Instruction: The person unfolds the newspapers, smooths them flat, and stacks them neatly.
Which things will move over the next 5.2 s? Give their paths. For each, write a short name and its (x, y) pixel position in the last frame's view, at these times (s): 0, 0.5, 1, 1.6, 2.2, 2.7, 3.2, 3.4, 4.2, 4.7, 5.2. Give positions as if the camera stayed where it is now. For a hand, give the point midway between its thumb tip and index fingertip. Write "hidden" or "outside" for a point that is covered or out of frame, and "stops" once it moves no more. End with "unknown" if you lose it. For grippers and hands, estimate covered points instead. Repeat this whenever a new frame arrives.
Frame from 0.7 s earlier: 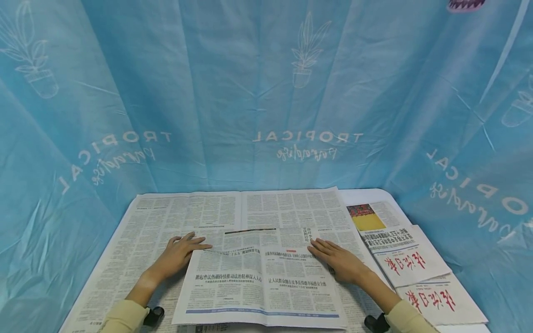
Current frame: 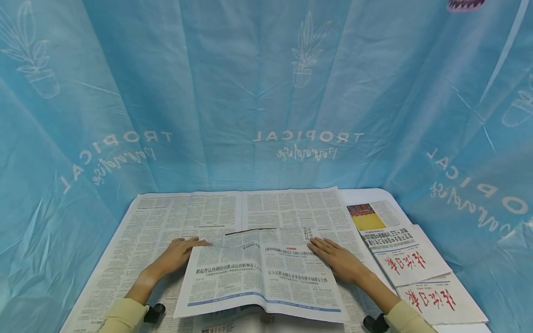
newspaper with cartoon illustrations: (262, 276) (264, 279) (265, 274) (265, 261) stops
left hand: (207, 247) (207, 254) (206, 255) (206, 253) (205, 257) (203, 259) (202, 259) (202, 259) (201, 260) (210, 254) (286, 252)
right hand: (313, 257) (317, 264) (330, 257) (324, 247) (321, 249) (323, 254) (324, 253) (325, 254) (327, 266) (330, 272) (334, 272)

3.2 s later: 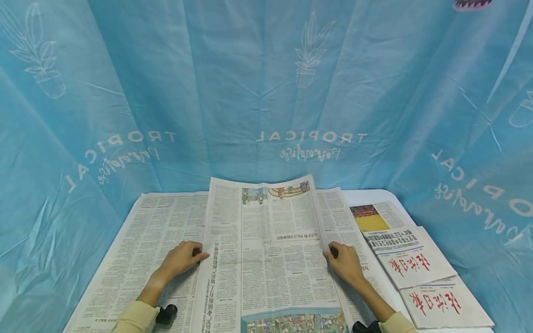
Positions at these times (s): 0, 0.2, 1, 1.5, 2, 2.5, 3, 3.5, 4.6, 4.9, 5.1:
newspaper with cartoon illustrations: (266, 259) (266, 260) (267, 261) (269, 262) (269, 261) (269, 259) (268, 260) (269, 260) (278, 263) (273, 262) (271, 263)
left hand: (204, 258) (205, 259) (204, 260) (212, 253) (288, 252) (319, 244) (318, 242) (315, 242) (273, 232) (253, 221) (241, 222)
right hand: (326, 254) (327, 255) (330, 268) (333, 273) (337, 273) (334, 272) (332, 272) (333, 266) (328, 255) stops

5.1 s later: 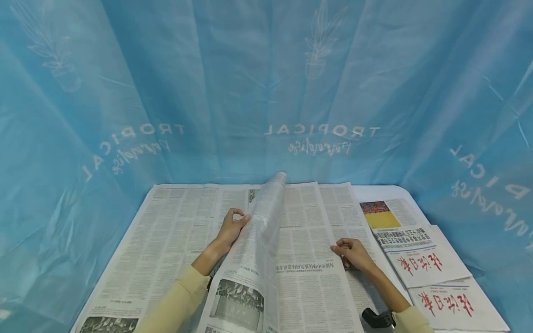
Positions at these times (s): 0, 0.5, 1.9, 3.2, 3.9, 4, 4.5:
newspaper with cartoon illustrations: (277, 256) (271, 257) (247, 259) stops
left hand: (248, 215) (226, 226) (161, 251) (138, 252) (120, 256) stops
right hand: (333, 249) (332, 246) (356, 247) (364, 248) (369, 246) stops

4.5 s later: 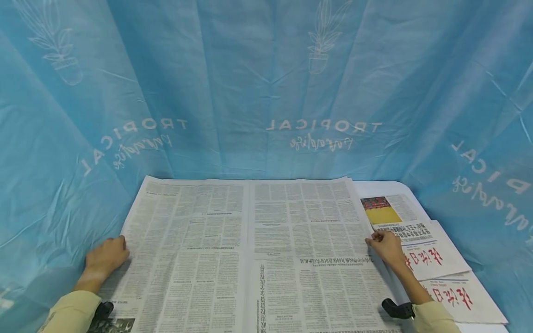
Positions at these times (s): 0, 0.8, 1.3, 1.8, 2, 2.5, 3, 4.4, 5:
folded newspaper with red masthead and yellow photo: (410, 235) (410, 235) (410, 235) (410, 235) (410, 235) (410, 235) (408, 236) (410, 239) (388, 245)
left hand: (122, 250) (118, 253) (117, 252) (117, 249) (117, 247) (157, 240) (212, 245) (282, 255) (290, 258)
right hand: (371, 241) (372, 241) (373, 242) (375, 243) (375, 243) (388, 244) (393, 251) (394, 259) (371, 261)

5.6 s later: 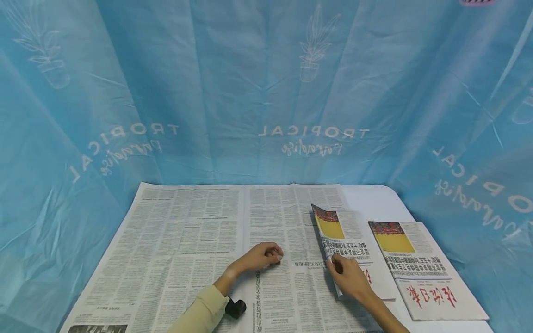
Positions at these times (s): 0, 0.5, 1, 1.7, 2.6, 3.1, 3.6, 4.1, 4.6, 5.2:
folded newspaper with red masthead and yellow photo: (351, 252) (328, 256) (315, 257) (304, 259) (285, 263) (275, 264) stops
left hand: (283, 258) (283, 253) (282, 248) (278, 246) (259, 249) (249, 247) (245, 226) (251, 221) stops
right hand: (330, 268) (308, 276) (293, 281) (278, 284) (291, 270) (302, 266) stops

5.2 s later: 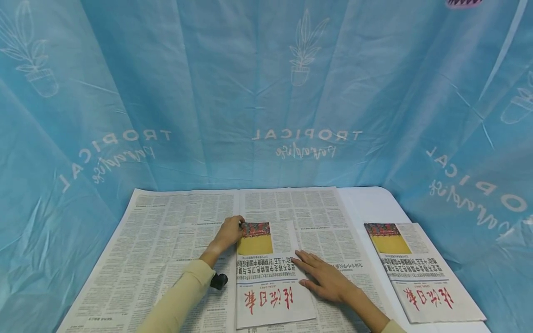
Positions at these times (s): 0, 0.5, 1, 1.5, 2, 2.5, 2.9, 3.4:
folded newspaper with red masthead and yellow photo: (271, 271) (271, 271) (270, 270) (270, 269) (270, 268) (270, 272) (259, 275) (252, 276)
left hand: (247, 228) (248, 229) (251, 228) (249, 224) (247, 218) (243, 232) (225, 246) (205, 251)

